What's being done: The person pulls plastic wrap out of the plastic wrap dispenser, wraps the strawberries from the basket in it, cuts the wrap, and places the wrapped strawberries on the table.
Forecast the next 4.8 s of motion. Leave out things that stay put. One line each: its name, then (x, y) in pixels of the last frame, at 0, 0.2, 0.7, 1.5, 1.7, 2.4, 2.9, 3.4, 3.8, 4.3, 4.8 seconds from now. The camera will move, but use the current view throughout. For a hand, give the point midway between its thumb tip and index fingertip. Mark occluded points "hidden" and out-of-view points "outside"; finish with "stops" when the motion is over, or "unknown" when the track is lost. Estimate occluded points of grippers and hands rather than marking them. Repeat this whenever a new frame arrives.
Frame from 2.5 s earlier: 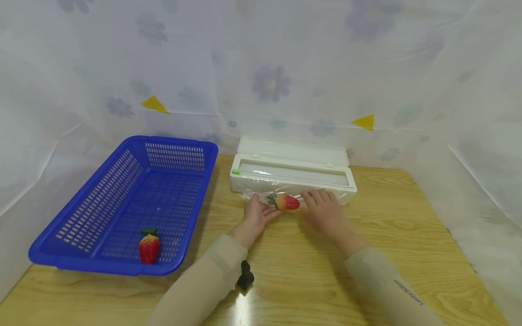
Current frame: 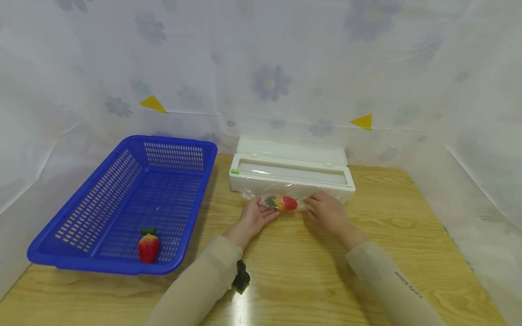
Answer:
red strawberry: (284, 203) (284, 203) (283, 203) (277, 198) (277, 198) (271, 196) stops
clear plastic wrap sheet: (290, 197) (291, 196) (290, 195) (284, 192) (284, 192) (275, 188) (255, 187) stops
left hand: (267, 197) (267, 197) (266, 198) (248, 190) (244, 191) (237, 183) stops
right hand: (308, 206) (305, 205) (293, 205) (293, 207) (293, 208) (278, 184) (244, 169) (241, 172) (244, 172) (247, 173) (250, 173)

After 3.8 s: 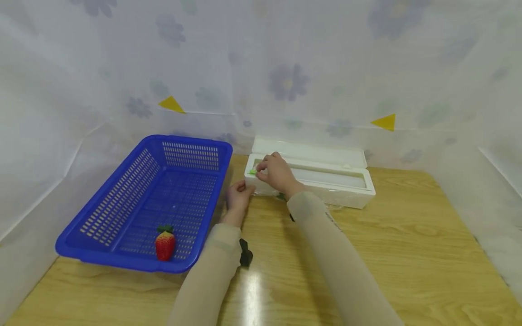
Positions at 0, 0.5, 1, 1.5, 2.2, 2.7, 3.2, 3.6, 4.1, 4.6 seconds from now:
clear plastic wrap sheet: (268, 190) (268, 190) (269, 190) (276, 191) (281, 191) (292, 192) (292, 192) stops
green slide cutter: (253, 172) (255, 172) (259, 173) (268, 174) (277, 176) (300, 179) (306, 179) (311, 180) (337, 184) (345, 186)
right hand: (258, 172) (261, 173) (265, 174) (275, 175) (285, 177) (305, 180) (311, 181) (316, 181) (343, 186) (351, 187)

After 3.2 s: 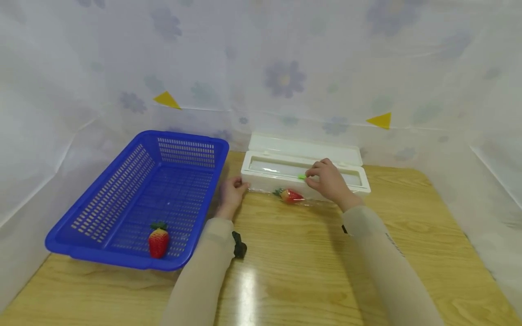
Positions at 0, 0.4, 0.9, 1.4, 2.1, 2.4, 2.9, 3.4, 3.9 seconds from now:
red strawberry: (290, 196) (290, 196) (290, 196) (290, 196) (290, 196) (290, 196) (290, 196) (290, 196) (308, 232)
clear plastic wrap sheet: (288, 189) (289, 189) (291, 190) (291, 190) (292, 191) (292, 191) (292, 193) (302, 208) (306, 214)
green slide cutter: (302, 177) (307, 177) (333, 181) (340, 183) (355, 185) (358, 186) (365, 186) stops
right hand: (307, 179) (312, 179) (338, 183) (346, 185) (363, 188) (365, 189) (374, 190) (341, 214) (348, 222)

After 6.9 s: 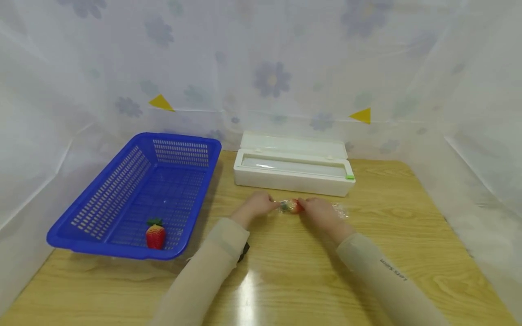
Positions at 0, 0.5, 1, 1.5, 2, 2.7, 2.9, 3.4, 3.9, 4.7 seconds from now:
red strawberry: (294, 206) (290, 196) (289, 197) (284, 195) (284, 195) (288, 192) (290, 192) (289, 191) (291, 193) (286, 193)
clear plastic wrap sheet: (293, 206) (290, 197) (289, 198) (288, 197) (290, 196) (293, 195) (294, 194) (289, 197) (290, 195) (285, 193)
left hand: (278, 207) (288, 198) (292, 195) (288, 191) (286, 192) (288, 189) (291, 189) (287, 188) (289, 191) (284, 191)
right hand: (304, 205) (298, 198) (298, 197) (300, 194) (313, 202) (309, 201) (302, 201) (294, 197) (294, 188) (292, 193)

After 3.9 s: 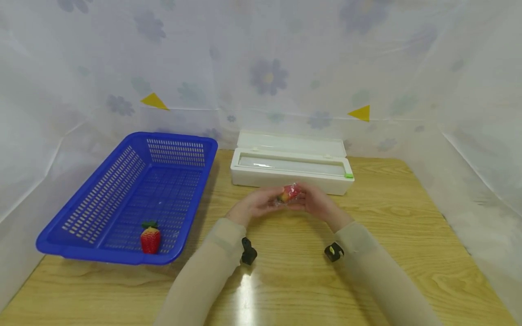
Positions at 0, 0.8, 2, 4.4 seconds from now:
red strawberry: (290, 193) (284, 192) (297, 193) (367, 200)
clear plastic wrap sheet: (289, 195) (283, 192) (296, 197) (370, 202)
left hand: (288, 191) (282, 191) (289, 194) (250, 186)
right hand: (292, 187) (290, 192) (301, 192) (380, 184)

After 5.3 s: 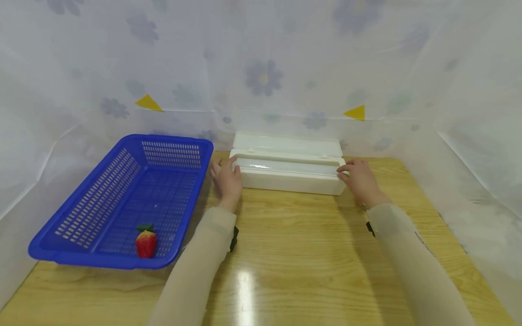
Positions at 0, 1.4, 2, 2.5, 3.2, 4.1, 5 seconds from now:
left hand: (239, 160) (244, 162) (243, 158) (248, 155) (249, 155) (243, 154) (241, 155)
right hand: (341, 174) (339, 173) (341, 166) (340, 165) (340, 165) (344, 163) (349, 166)

